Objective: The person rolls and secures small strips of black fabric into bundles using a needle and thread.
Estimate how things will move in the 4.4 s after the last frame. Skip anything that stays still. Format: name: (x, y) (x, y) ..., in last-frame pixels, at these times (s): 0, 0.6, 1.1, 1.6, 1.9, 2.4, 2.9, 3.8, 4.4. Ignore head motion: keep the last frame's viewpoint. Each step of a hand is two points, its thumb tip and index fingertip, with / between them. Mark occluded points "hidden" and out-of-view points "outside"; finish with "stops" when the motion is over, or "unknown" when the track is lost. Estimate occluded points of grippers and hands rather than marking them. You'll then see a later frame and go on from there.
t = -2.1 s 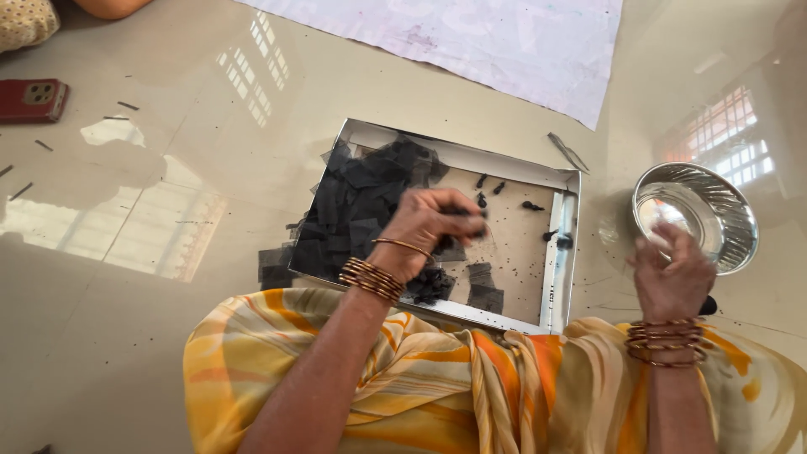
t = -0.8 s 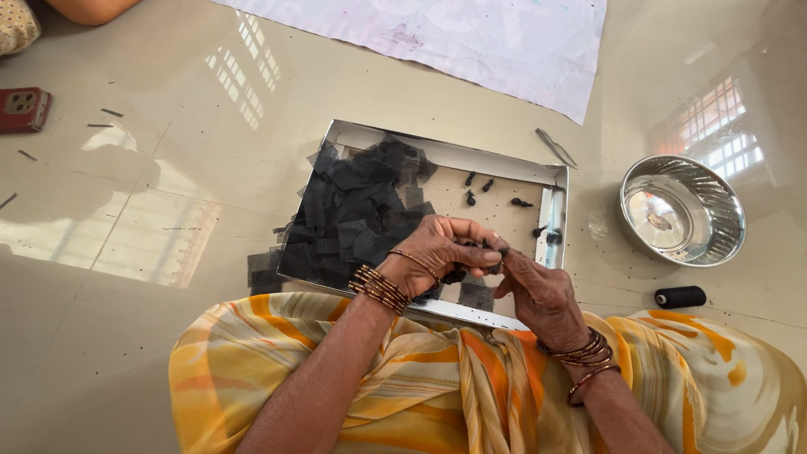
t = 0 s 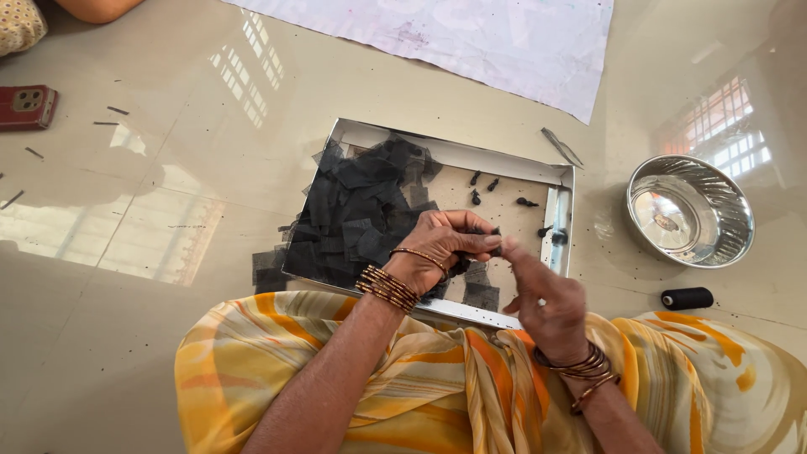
string of black fabric bundles: (479, 250) (431, 204) (465, 238) (461, 233) (458, 242) (465, 248) (461, 249) (484, 247) (483, 259)
small rolled black fabric bundle: (547, 233) (547, 233) (547, 233) (547, 233) (547, 233) (547, 233) (535, 234) (516, 236) (512, 262)
left hand: (490, 238)/(491, 232) (444, 188)/(442, 184) (482, 230)/(475, 227) (478, 225)/(472, 225) (475, 223)/(471, 224) (488, 236)/(487, 236) (494, 237)/(490, 234) (505, 240)/(502, 240) (511, 257)/(503, 258)
right hand: (516, 274)/(511, 238) (690, 254)/(684, 242) (622, 251)/(609, 252) (580, 259)/(571, 271) (754, 266)/(694, 262) (634, 253)/(636, 235) (547, 235)/(545, 235) (528, 249)/(529, 238) (522, 263)/(518, 258)

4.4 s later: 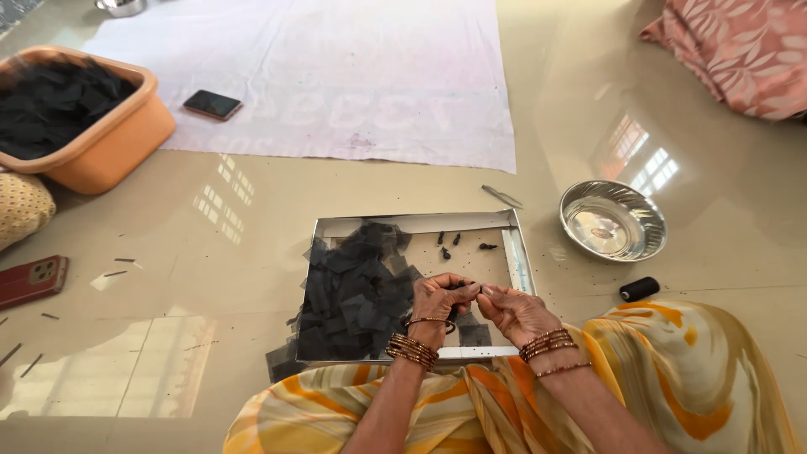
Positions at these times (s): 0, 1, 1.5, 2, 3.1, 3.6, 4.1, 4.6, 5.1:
string of black fabric bundles: (459, 295) (456, 294) (464, 300) (462, 294) (455, 288) (450, 284) (436, 279) (436, 293) (446, 293)
left hand: (477, 284)/(473, 288) (468, 279)/(465, 284) (483, 286)/(475, 286) (480, 278)/(478, 284) (476, 285)/(471, 287) (465, 280)/(461, 284) (449, 276)/(446, 278) (450, 290)/(443, 291) (460, 291)/(458, 290)
right hand: (491, 291)/(487, 288) outside (583, 305)/(584, 308) (491, 299)/(478, 295) (477, 285)/(457, 266) (518, 269)/(508, 269) (502, 293)/(494, 306) (532, 280)/(522, 279) (594, 267)/(605, 246)

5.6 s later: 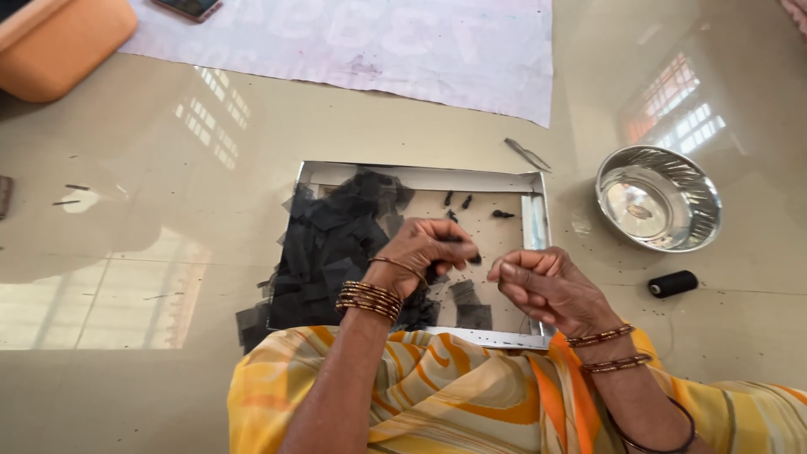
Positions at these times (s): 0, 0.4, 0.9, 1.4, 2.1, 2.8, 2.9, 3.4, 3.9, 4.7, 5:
string of black fabric bundles: (456, 256) (457, 261) (466, 259) (480, 269) (471, 268) (467, 260) (468, 258) (468, 270) (451, 243) (415, 244) (443, 255)
left hand: (471, 250)/(469, 245) (473, 256)/(470, 256) (479, 251)/(478, 252) (501, 264)/(495, 261) (496, 263)/(492, 264) (487, 250)/(485, 242) (487, 248)/(483, 242) (492, 268)/(495, 261) (464, 224)/(464, 224) (438, 227)/(436, 225) (464, 250)/(461, 248)
right hand: (504, 269)/(491, 279) (519, 238)/(501, 246) (534, 229)/(526, 233) (528, 231)/(526, 231) (538, 235)/(533, 237) (514, 276)/(482, 232) (516, 277)/(481, 234) (522, 281)/(483, 238) (530, 269)/(510, 235) (681, 226)/(703, 213) (471, 282)/(461, 259)

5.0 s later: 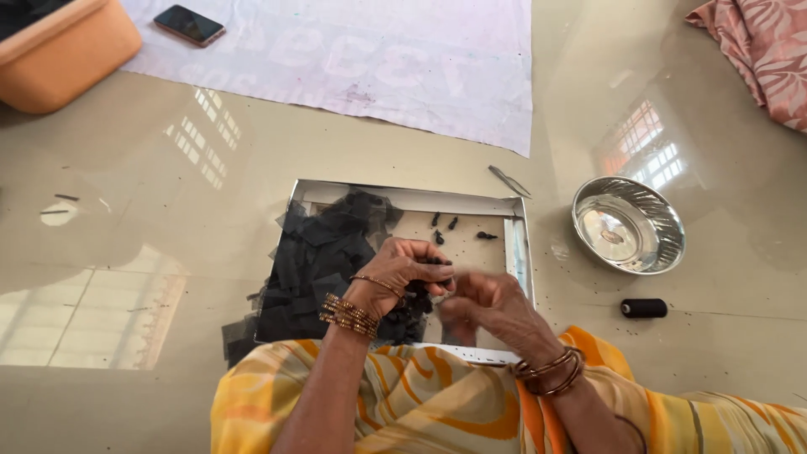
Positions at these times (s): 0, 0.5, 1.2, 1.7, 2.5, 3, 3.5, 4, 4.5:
string of black fabric bundles: (429, 275) (431, 267) (416, 258) (414, 262) (434, 259) (450, 264) (448, 279) (433, 254) (422, 259)
left hand: (449, 270)/(446, 268) (450, 257)/(448, 260) (437, 247)/(434, 247) (437, 252)/(433, 252) (456, 250)/(451, 245) (462, 257)/(457, 253) (467, 270)/(465, 264) (451, 233)/(450, 230) (446, 247)/(441, 245)
right hand: (455, 301)/(446, 279) (514, 255)/(502, 259) (529, 261)/(517, 266) unknown

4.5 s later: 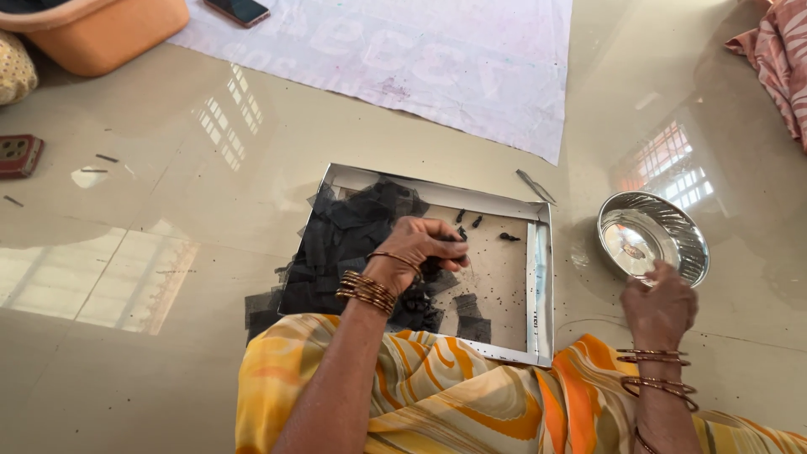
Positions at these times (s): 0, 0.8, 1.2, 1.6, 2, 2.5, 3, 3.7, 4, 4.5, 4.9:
string of black fabric bundles: (439, 255) (459, 269) (471, 268) (446, 259) (445, 257) (450, 269) (449, 265) (460, 264) (462, 264) (465, 264) (469, 270)
small rolled black fabric bundle: (508, 237) (508, 237) (508, 237) (508, 237) (507, 238) (506, 239) (481, 249) (486, 247) (484, 253) (491, 253) hidden
left hand: (464, 245)/(459, 243) (486, 258)/(482, 258) (493, 262)/(487, 260) (467, 246)/(466, 248) (470, 250)/(468, 251) (476, 267)/(474, 266) (469, 257)/(467, 254) (477, 253)/(473, 249) (479, 259)/(473, 258) (482, 261)/(476, 261) (486, 268)/(479, 269)
right hand: (620, 274)/(636, 260) (521, 256)/(507, 265) (516, 263)/(505, 270) (645, 274)/(652, 267) (510, 240)/(495, 232) (510, 242)/(511, 233) (492, 263)/(489, 253) (492, 263)/(488, 255) (489, 269)/(484, 270) (492, 269)/(482, 273) (499, 259)/(494, 262)

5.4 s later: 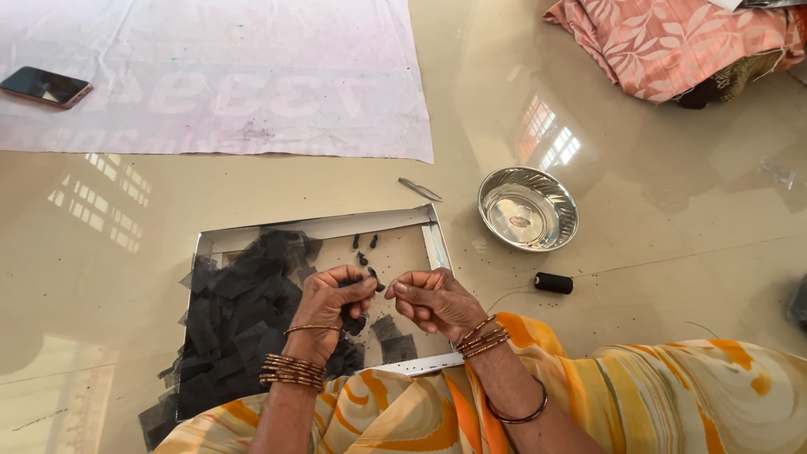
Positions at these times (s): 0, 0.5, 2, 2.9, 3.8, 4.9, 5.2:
string of black fabric bundles: (361, 293) (358, 294) (404, 328) (379, 311) (377, 305) (374, 311) (372, 301)
left hand: (372, 282)/(369, 283) (369, 285)/(365, 285) (422, 323)/(421, 318) (393, 302)/(393, 301) (387, 295)/(388, 292) (389, 302)/(393, 297) (383, 285)/(388, 281)
right hand: (397, 289)/(390, 300) (413, 271)/(405, 282) (407, 286)/(406, 297) (461, 269)/(458, 265) (404, 287)/(388, 263) (409, 310)/(374, 276) (417, 301)/(384, 274)

